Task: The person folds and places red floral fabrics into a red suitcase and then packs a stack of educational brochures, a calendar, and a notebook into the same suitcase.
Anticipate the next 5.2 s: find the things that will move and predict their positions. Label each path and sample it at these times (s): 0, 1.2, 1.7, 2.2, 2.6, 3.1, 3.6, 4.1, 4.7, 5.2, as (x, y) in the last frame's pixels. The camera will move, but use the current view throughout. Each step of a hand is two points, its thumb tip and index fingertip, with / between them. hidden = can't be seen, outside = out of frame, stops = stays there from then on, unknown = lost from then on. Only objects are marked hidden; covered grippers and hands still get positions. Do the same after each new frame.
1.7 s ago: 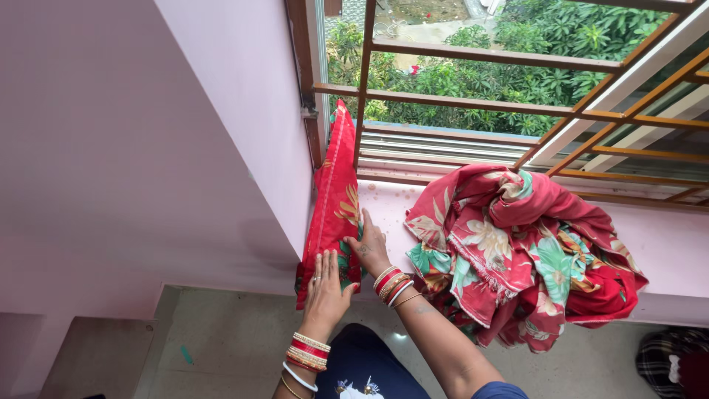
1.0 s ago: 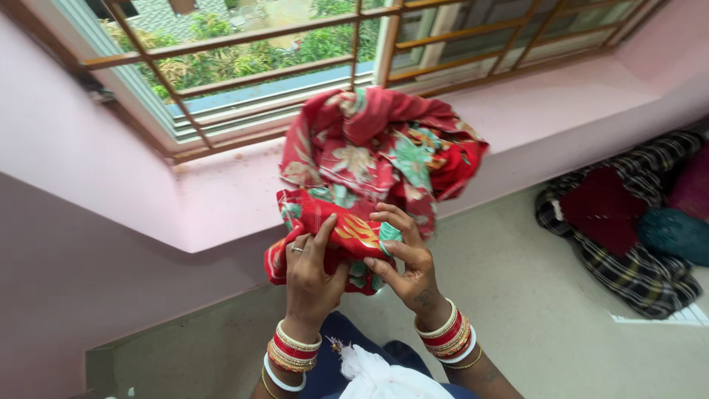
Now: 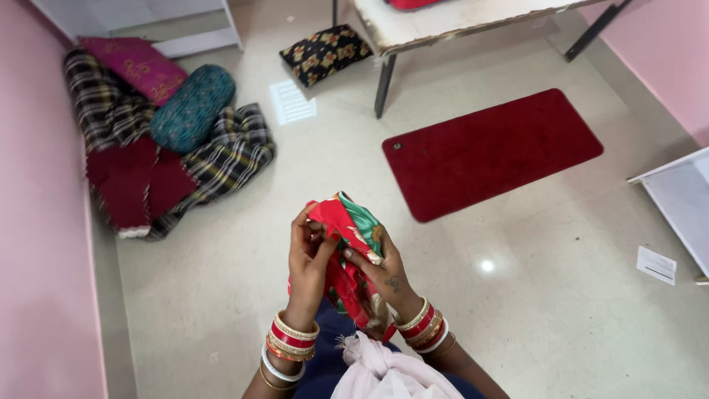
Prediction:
red floral cloth: (349, 249) outside outside outside outside outside (393, 6) outside (428, 1) outside
red suitcase: (415, 3) (415, 3) (415, 3) (415, 3) outside outside outside outside outside outside
left hand: (334, 236)/(316, 204) outside outside outside outside outside outside outside outside outside
right hand: (346, 252)/(352, 225) outside outside outside outside outside (399, 12)/(389, 8) (439, 8)/(439, 10) (435, 12)/(411, 6) outside

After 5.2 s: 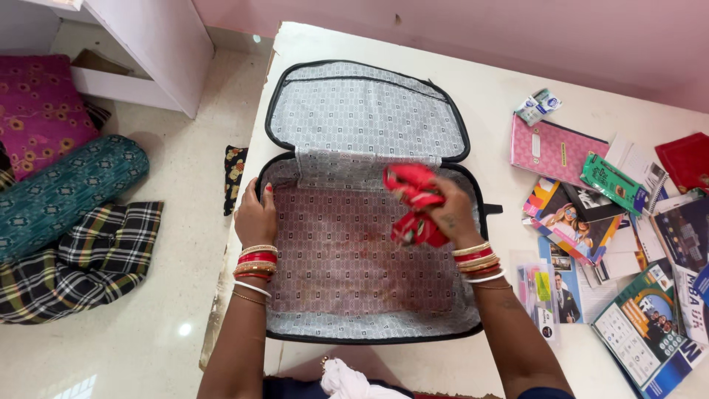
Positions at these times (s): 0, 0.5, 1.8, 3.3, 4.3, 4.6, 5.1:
red floral cloth: (415, 203) (305, 130) (366, 135) (463, 249) (426, 181) (293, 191) (307, 170)
red suitcase: (366, 244) (377, 239) (364, 243) (376, 242) (382, 229) (387, 230) (395, 233)
left hand: (267, 185)/(252, 175) (268, 117)/(281, 123) (283, 131)/(270, 115) (286, 238)/(262, 215) (283, 230)/(261, 215) (276, 232)/(254, 213) (289, 259)/(263, 240)
right hand: (416, 204)/(421, 185) (305, 150)/(297, 137) (373, 145)/(364, 134) (417, 223)/(453, 215) (386, 188)/(389, 167) (285, 230)/(265, 211) (291, 206)/(277, 180)

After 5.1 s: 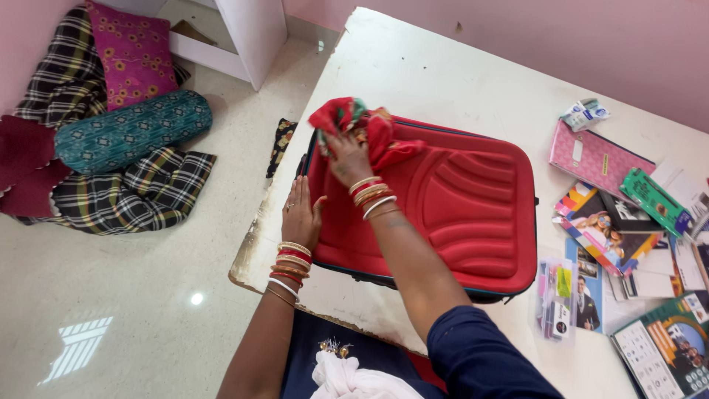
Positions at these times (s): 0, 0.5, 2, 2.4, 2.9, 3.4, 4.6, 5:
red floral cloth: (357, 127) (495, 195) (490, 297) (542, 213) (437, 121) (318, 234) (390, 231) (540, 200)
red suitcase: (423, 208) (410, 198) (414, 185) (413, 198) (430, 216) (420, 187) (441, 171) (427, 170)
left hand: (322, 198)/(302, 177) (316, 206)/(302, 173) (400, 274)/(410, 257) (381, 281)/(411, 270) (400, 297)/(423, 290) (391, 307)/(403, 297) (409, 176)/(409, 152) (415, 184)/(410, 162)
right hand: (333, 158)/(327, 130) (472, 222)/(479, 198) (478, 279)/(513, 292) (515, 206)/(543, 196) (370, 119)/(371, 115) (331, 278)/(322, 278) (356, 256)/(366, 233) (535, 197)/(557, 183)

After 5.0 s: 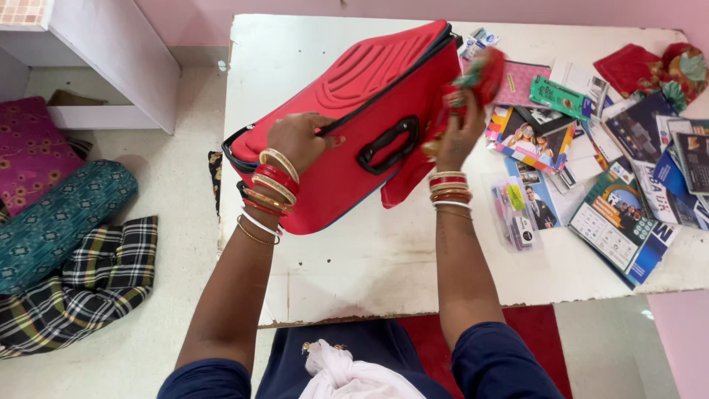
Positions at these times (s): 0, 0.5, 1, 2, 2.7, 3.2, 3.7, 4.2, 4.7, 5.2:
red floral cloth: (456, 111) (415, 237) (356, 121) (371, 177) (462, 215) (499, 98) (475, 108) stops
red suitcase: (349, 122) (347, 145) (363, 146) (359, 140) (351, 137) (345, 144) (354, 159) (356, 192) (356, 196) (339, 179)
left hand: (344, 139)/(332, 122) (338, 228)/(342, 219) (290, 197)/(271, 179) (283, 195)/(261, 183) (368, 219)/(364, 212) (350, 170)/(343, 166) (316, 55)/(284, 29) (290, 212)/(263, 185) (267, 214)/(260, 180) (275, 204)/(245, 173)
right hand: (453, 111)/(465, 92) (430, 213)/(435, 203) (334, 127)/(325, 105) (380, 189)/(378, 179) (482, 205)/(487, 190) (487, 117)/(495, 88) (459, 33)/(476, 11) (433, 76)/(438, 87) (441, 103)/(445, 103) (446, 226)/(441, 197)

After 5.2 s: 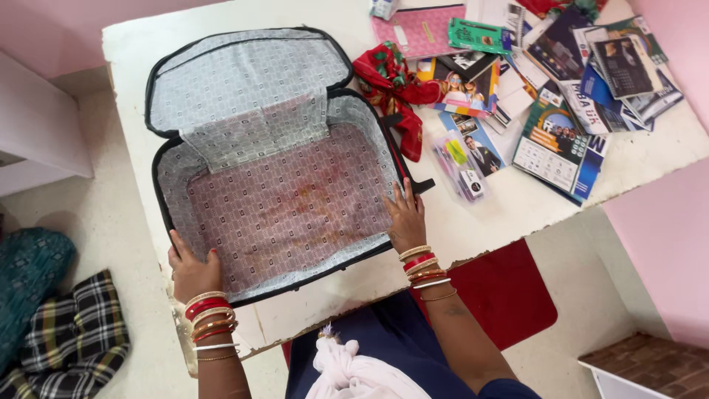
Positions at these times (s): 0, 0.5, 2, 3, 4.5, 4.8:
pink notebook: (421, 31) (421, 31) (421, 31) (421, 31) (518, 81) (505, 61)
left hand: (213, 252)/(167, 231) (257, 244)/(212, 227) outside outside (505, 96)/(488, 91) (480, 119)/(460, 103)
right hand: (396, 223)/(384, 196) (393, 234)/(389, 225) (621, 137)/(608, 142) (535, 116)/(528, 123) (541, 100)/(520, 97) (489, 118)/(472, 101)

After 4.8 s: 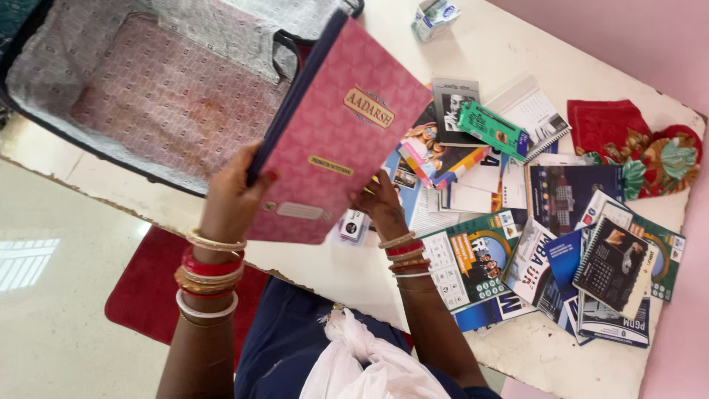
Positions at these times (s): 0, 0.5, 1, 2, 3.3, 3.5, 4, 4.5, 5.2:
red suitcase: (166, 94) (192, 118) (204, 112) (181, 120) stops
pink notebook: (332, 139) (188, 115) (263, 137) (228, 135) stops
colorful box with photo of two women: (441, 150) (441, 150) (441, 150) (408, 140) (379, 135) stops
stack of MBA brochures: (482, 183) (482, 183) (482, 183) (482, 183) (475, 202) (435, 239) (429, 240) (405, 241) (411, 238)
left hand: (277, 173)/(265, 141) (151, 121)/(147, 101) (231, 137)/(228, 123) (358, 237)/(378, 227) (381, 202)/(385, 203) (379, 196)/(387, 203) (386, 212)/(387, 209) (369, 202)/(372, 204) (368, 200)/(366, 215)
right hand: (353, 194)/(360, 168) (293, 151)/(309, 120) (314, 129)/(322, 96) (404, 184)/(429, 183) (475, 231)/(471, 233) (440, 263)/(446, 254) (456, 244)/(447, 250) (430, 244)/(443, 239) (420, 273)/(438, 251)

